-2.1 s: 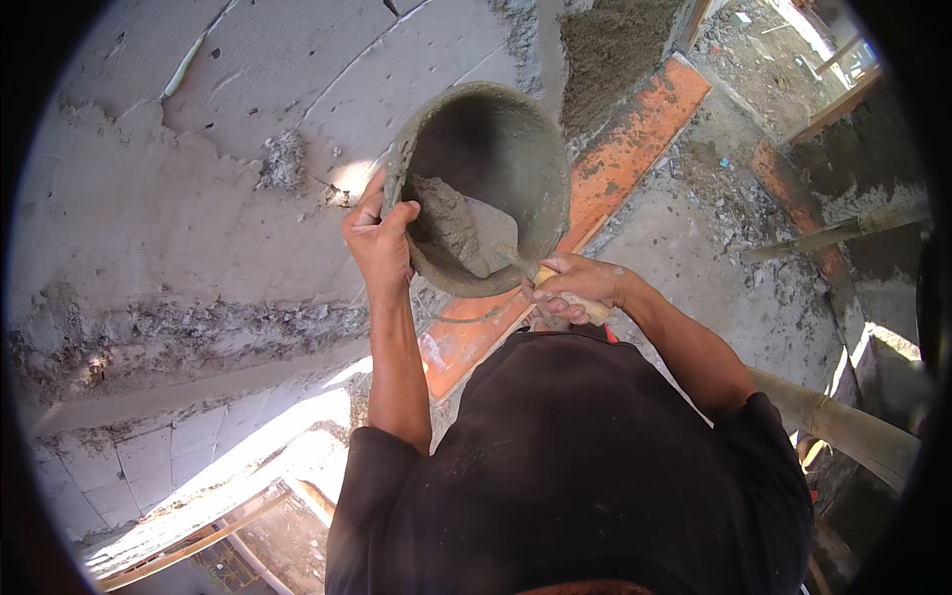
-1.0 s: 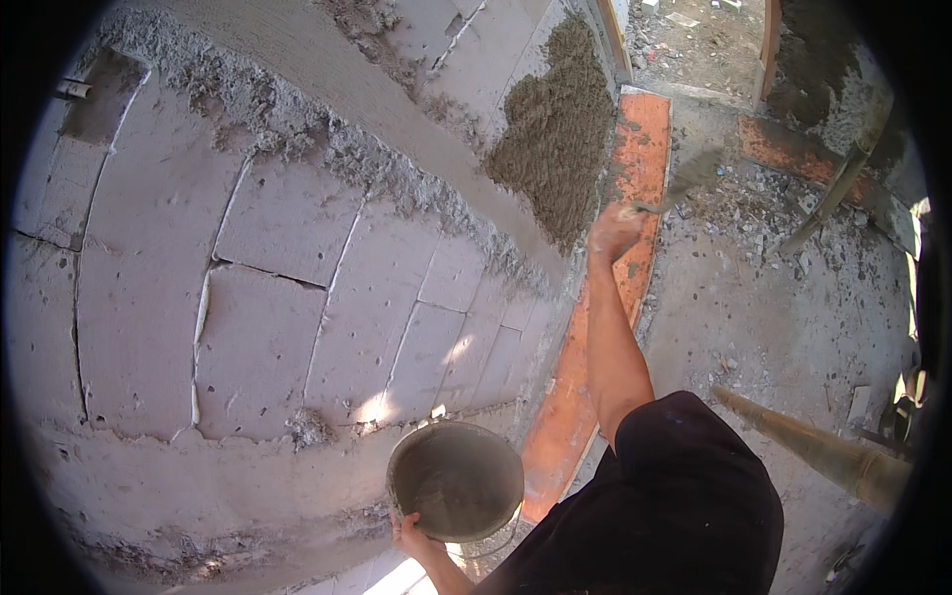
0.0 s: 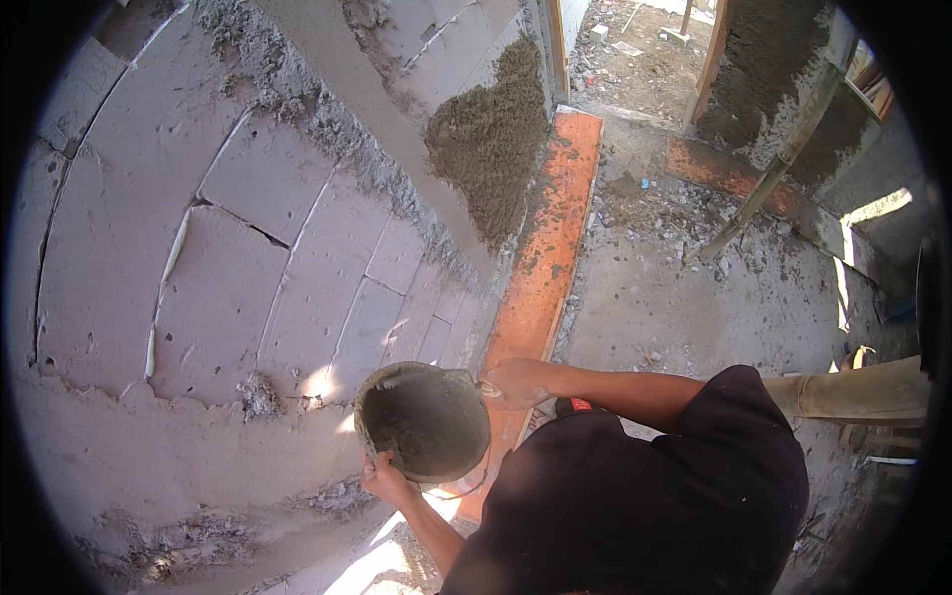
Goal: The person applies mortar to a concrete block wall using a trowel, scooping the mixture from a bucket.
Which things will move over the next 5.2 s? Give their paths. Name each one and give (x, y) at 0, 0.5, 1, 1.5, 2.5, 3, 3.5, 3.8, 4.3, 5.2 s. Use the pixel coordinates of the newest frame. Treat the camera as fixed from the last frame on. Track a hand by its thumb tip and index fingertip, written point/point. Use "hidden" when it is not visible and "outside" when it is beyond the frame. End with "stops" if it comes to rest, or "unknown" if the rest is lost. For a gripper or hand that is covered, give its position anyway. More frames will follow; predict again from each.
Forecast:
mortar-coated plastic bucket: (422, 422) (456, 370) (428, 374) (440, 382) (427, 392) (451, 316) (451, 348) (448, 362) (409, 342) (415, 394)
steel trowel with wooden handle: (464, 382) (479, 312) (466, 417) (480, 390) (446, 263) (477, 285) (489, 365) (509, 351) (452, 385) (707, 162)
left hand: (388, 458)/(370, 440) (414, 391)/(413, 387) (395, 404)/(390, 381) (405, 404)/(385, 384) (391, 432)/(377, 417) (407, 343)/(392, 315) (413, 369)/(413, 363) (415, 387)/(409, 389) (368, 385)/(342, 359) (384, 413)/(367, 403)
right hand: (492, 390)/(482, 377) (518, 363)/(519, 353) (496, 447)/(503, 443) (499, 421)/(508, 420) (460, 308)/(463, 294) (517, 320)/(522, 318) (520, 362)/(528, 350) (529, 360)/(545, 358) (488, 416)/(491, 414) (661, 145)/(667, 154)

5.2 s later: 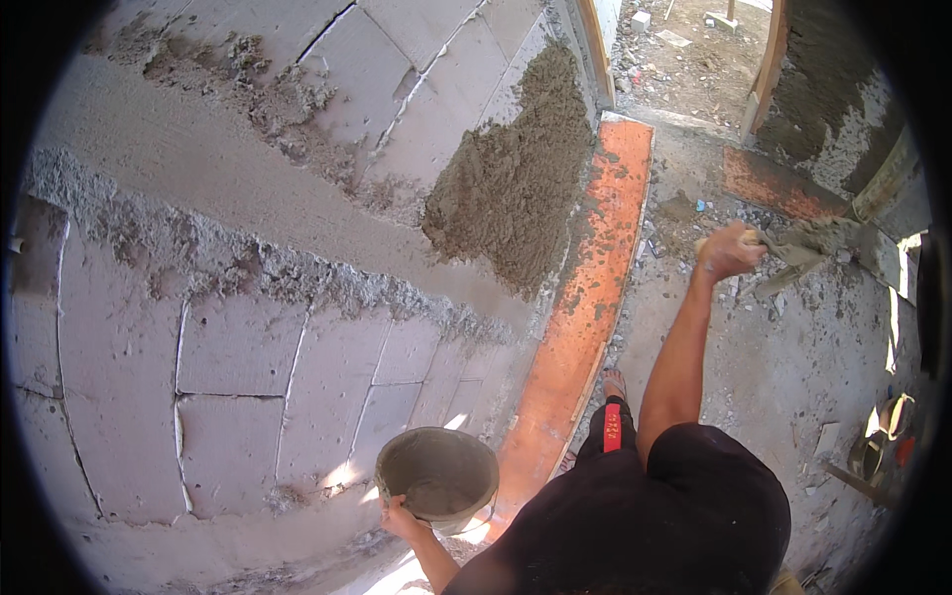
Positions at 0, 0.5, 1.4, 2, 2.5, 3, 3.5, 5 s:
mortar-coated plastic bucket: (436, 477) (470, 398) (484, 462) (470, 508) (463, 455) (484, 404) (477, 427) (461, 400)
steel trowel with wooden handle: (785, 250) (482, 331) (511, 425) (510, 504) (505, 464) (629, 324) (644, 146) (528, 414)
left hand: (405, 497)/(391, 483) (427, 448)/(416, 433) (437, 470)/(429, 448) (437, 500)/(439, 486) (419, 481)/(397, 454) (442, 433)/(423, 412) (434, 459)/(423, 447) (417, 448)/(399, 430)
right hand: (733, 219)/(739, 230) (536, 362)/(524, 340) (554, 438)/(557, 431) (525, 524)/(532, 511) (540, 488)/(541, 487) (636, 351)/(628, 352) (619, 180)/(627, 181) (566, 441)/(551, 446)

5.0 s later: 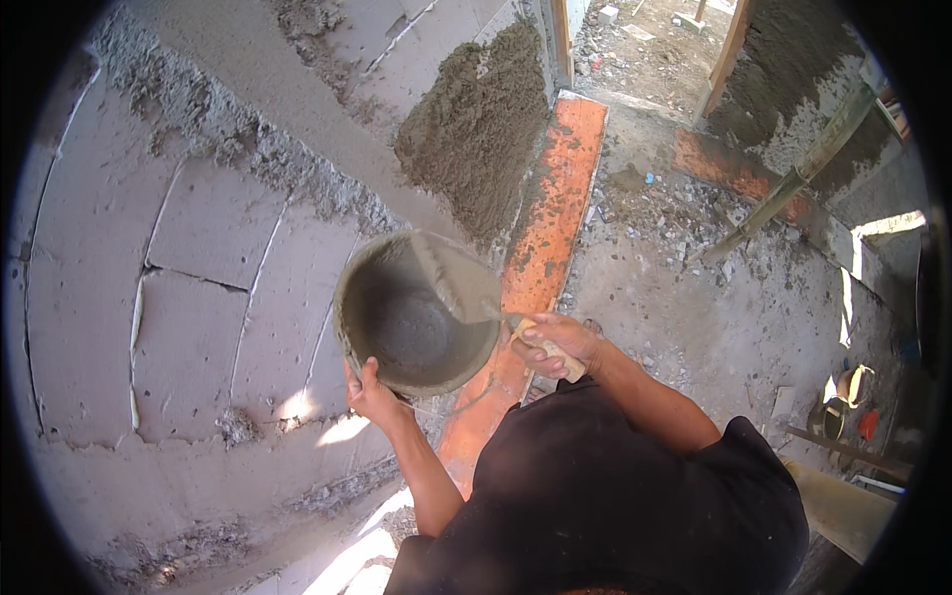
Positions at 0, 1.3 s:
mortar-coated plastic bucket: (418, 314) (517, 235)
steel trowel with wooden handle: (488, 308) (737, 308)
left hand: (375, 364)/(355, 350) (488, 229)/(484, 241)
right hand: (528, 333)/(513, 343) (717, 317)/(716, 321)

